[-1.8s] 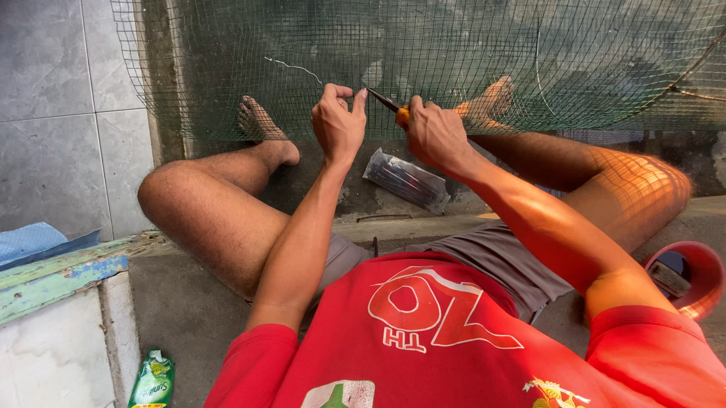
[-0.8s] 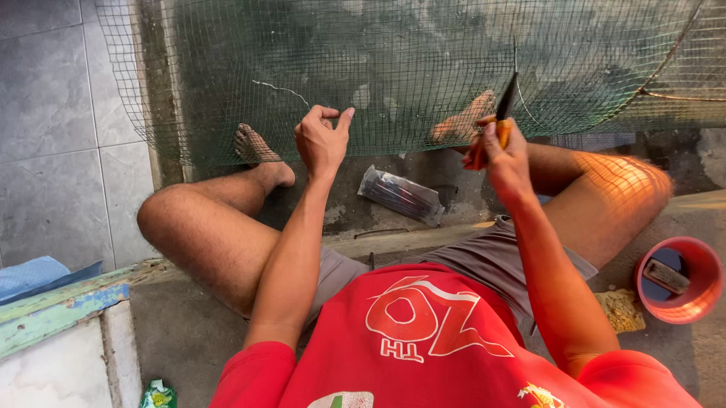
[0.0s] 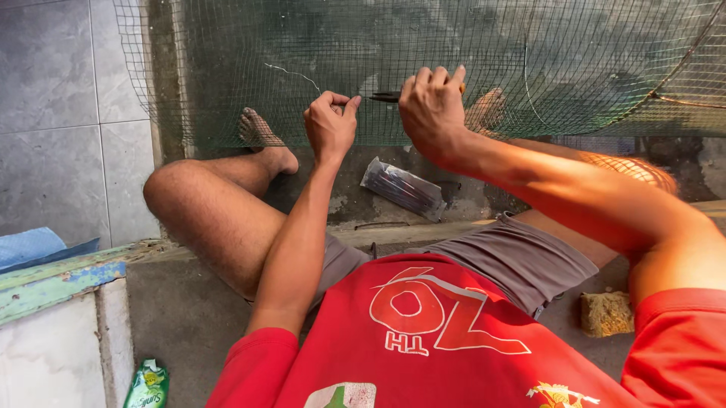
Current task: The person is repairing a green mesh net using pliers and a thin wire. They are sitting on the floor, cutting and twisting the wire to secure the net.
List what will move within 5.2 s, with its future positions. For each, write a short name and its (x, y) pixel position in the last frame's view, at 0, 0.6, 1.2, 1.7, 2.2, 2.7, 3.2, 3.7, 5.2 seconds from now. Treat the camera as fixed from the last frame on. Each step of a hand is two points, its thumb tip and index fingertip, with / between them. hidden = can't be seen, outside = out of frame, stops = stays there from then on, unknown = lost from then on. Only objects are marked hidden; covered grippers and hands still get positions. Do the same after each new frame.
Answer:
orange-handled pliers: (398, 97) (383, 94) (375, 94) (374, 96) (396, 102) (490, 107) (586, 139) (612, 134) (657, 72)
thin silver wire: (303, 76) (304, 75) (303, 74) (304, 74) (303, 73) (301, 75) (141, 2) (193, 3) outside
green mesh net: (422, 59) (422, 59) (422, 59) (422, 59) (422, 59) (422, 59) (426, 53) (470, 10) (369, 71)
left hand: (358, 97)/(348, 105) (359, 95)/(349, 104) (359, 93)/(351, 102) (361, 94)/(352, 103) (365, 97)/(350, 102) (355, 98)/(347, 106) (226, 26)/(201, 31) (253, 35)/(236, 43) (339, 29)/(322, 8)
right hand: (417, 106)/(426, 91) (412, 101)/(420, 75) (410, 98)/(410, 73) (414, 93)/(417, 81) (416, 112)/(429, 83) (468, 108)/(475, 115) (608, 114)/(594, 130) (635, 105)/(611, 124) (646, 63)/(665, 55)

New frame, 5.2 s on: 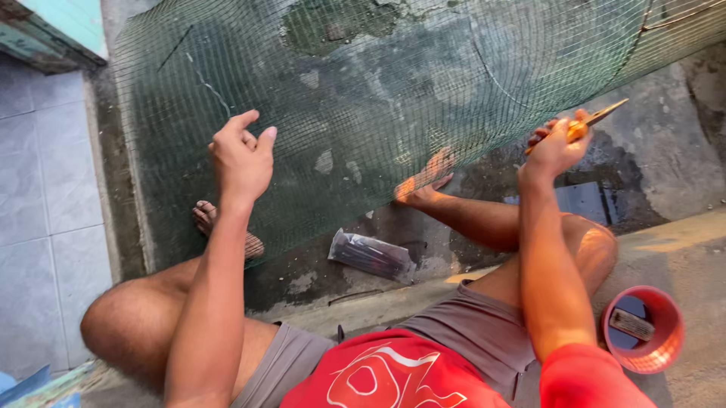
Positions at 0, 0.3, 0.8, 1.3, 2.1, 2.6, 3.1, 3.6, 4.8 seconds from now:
orange-handled pliers: (575, 129) (455, 164) (449, 165) (407, 231) (413, 196) (363, 232) (351, 240) (361, 245) (361, 245)
thin silver wire: (213, 91) (213, 105) (212, 131) (277, 176) (372, 242) (312, 213) (323, 200) (340, 208) (354, 199)
left hand: (271, 132)/(252, 115) (273, 139)/(249, 107) (272, 165)/(263, 161) (382, 278)/(373, 276) (351, 280)/(345, 273) (294, 249)/(291, 245) (306, 243)/(306, 245) (331, 244)/(331, 245) (341, 211)/(334, 199)
right hand: (566, 119)/(581, 111) (440, 156)/(447, 143) (428, 157)/(434, 157) (389, 232)/(390, 223) (390, 197)/(397, 190) (360, 234)/(371, 236) (349, 238)/(355, 237) (365, 170)/(366, 165) (365, 198)/(363, 197)

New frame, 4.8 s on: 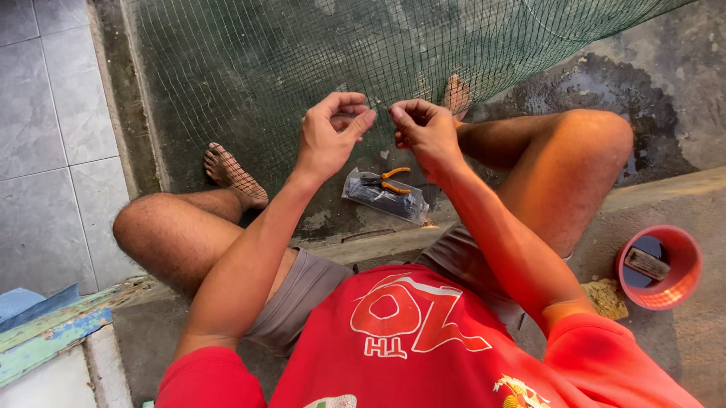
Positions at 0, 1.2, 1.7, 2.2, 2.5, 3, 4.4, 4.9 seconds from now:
thin silver wire: (383, 109) (398, 157) (358, 105) (359, 148) (338, 117) (332, 116) (343, 124) (337, 127)
left hand: (372, 114)/(364, 105) (336, 104)/(330, 104) (341, 110)/(336, 109) (350, 126)/(346, 122) (331, 118)/(330, 116) (327, 114)/(325, 114) (332, 93)/(327, 79) (332, 93)/(327, 79)
right hand: (394, 110)/(391, 112) (372, 102)/(375, 102) (370, 97)/(375, 102) (356, 94)/(364, 97) (347, 103)/(359, 107) (340, 101)/(353, 109) (353, 94)/(354, 104) (345, 93)/(352, 105)

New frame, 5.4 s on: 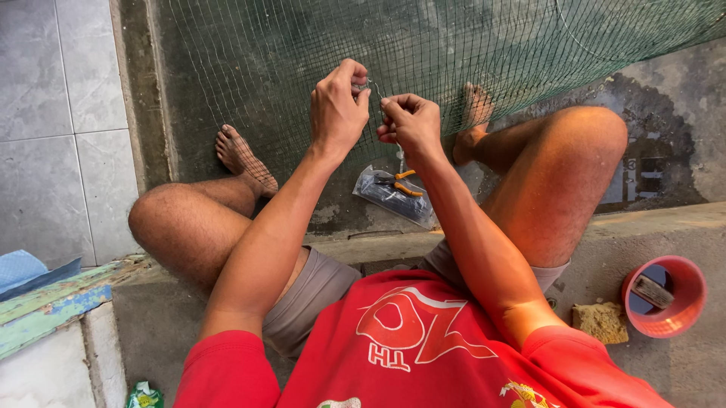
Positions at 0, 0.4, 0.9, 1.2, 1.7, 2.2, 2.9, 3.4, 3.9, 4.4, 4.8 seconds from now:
thin silver wire: (382, 110) (379, 99) (377, 102) (381, 107) (374, 106) (374, 123) (377, 91) (375, 91) (377, 85) (378, 89) (376, 83)
left hand: (367, 89)/(362, 76) (365, 90)/(361, 78) (361, 90)/(366, 77) (365, 97)/(373, 84) (375, 105)/(374, 97) (372, 88)/(365, 88) (370, 81)/(363, 82) (369, 82)/(358, 72) (373, 79)/(369, 67) (364, 78)/(368, 65) (362, 77)/(369, 74)
right hand: (384, 99)/(383, 104) (382, 102)/(381, 108) (383, 103)/(387, 106) (386, 112)/(388, 110) (383, 106)/(383, 109) (392, 101)/(394, 109) (376, 95)/(386, 86) (379, 97)/(386, 87) (376, 93)/(395, 75) (376, 97)/(391, 82) (411, 91)/(419, 65)

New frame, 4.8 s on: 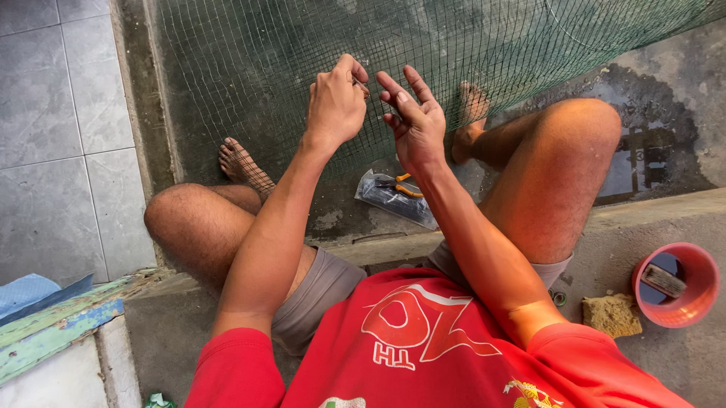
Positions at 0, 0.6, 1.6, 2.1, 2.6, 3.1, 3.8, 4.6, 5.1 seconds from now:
orange-handled pliers: (398, 184) (398, 184) (398, 184) (398, 184) (398, 184) (398, 184) (398, 184) (398, 184) (402, 169)
thin silver wire: (368, 88) (363, 87) (369, 94) (371, 94) (372, 92) (369, 92) (375, 102) (374, 110) (376, 100)
left hand: (353, 83)/(360, 80) (355, 83)/(357, 77) (351, 84)/(356, 79) (364, 88)/(359, 80) (362, 86)/(362, 81) (357, 84)/(362, 83) (371, 115)/(374, 111) (361, 121)/(369, 114) (372, 119)/(377, 106)
right hand: (401, 94)/(408, 69) (404, 93)/(405, 68) (370, 100)/(377, 88) (368, 101)/(375, 91) (369, 101)/(377, 92) (374, 98)/(379, 93) (380, 96)/(382, 91) (412, 151)/(417, 166) (402, 181)/(409, 160)

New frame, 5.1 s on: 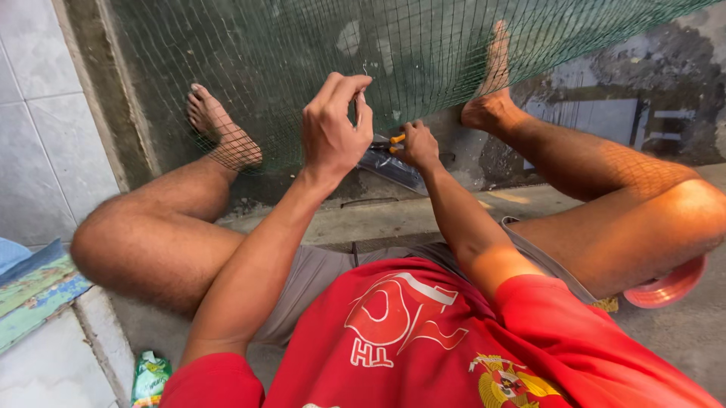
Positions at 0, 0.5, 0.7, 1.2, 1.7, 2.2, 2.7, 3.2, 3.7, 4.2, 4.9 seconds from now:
orange-handled pliers: (394, 143) (389, 160) (387, 166) (425, 160) (391, 139) (389, 139) (386, 145) (417, 123) (437, 137) (427, 138) (438, 158)
thin silver wire: (364, 75) (364, 112) (368, 119) (372, 100) (368, 95) (371, 99) (372, 101) hidden hidden hidden hidden
left hand: (360, 99)/(366, 82) (354, 119)/(360, 102) (366, 115)/(363, 107) (365, 100)/(367, 99) (361, 89)/(367, 93) (362, 94)/(371, 96) (365, 100)/(374, 101) (391, 99)/(379, 123) (415, 101)/(437, 108) (410, 117)/(428, 119) (364, 85)/(405, 121)
right hand: (393, 153)/(402, 129) (389, 161)/(397, 157) (389, 176)/(387, 171) (427, 161)/(416, 177) (399, 134)/(389, 152) (397, 128)/(389, 147) (398, 123)/(378, 146) (411, 105)/(444, 124) (448, 97)/(488, 100) (451, 115)/(424, 144) (478, 134)/(448, 154)

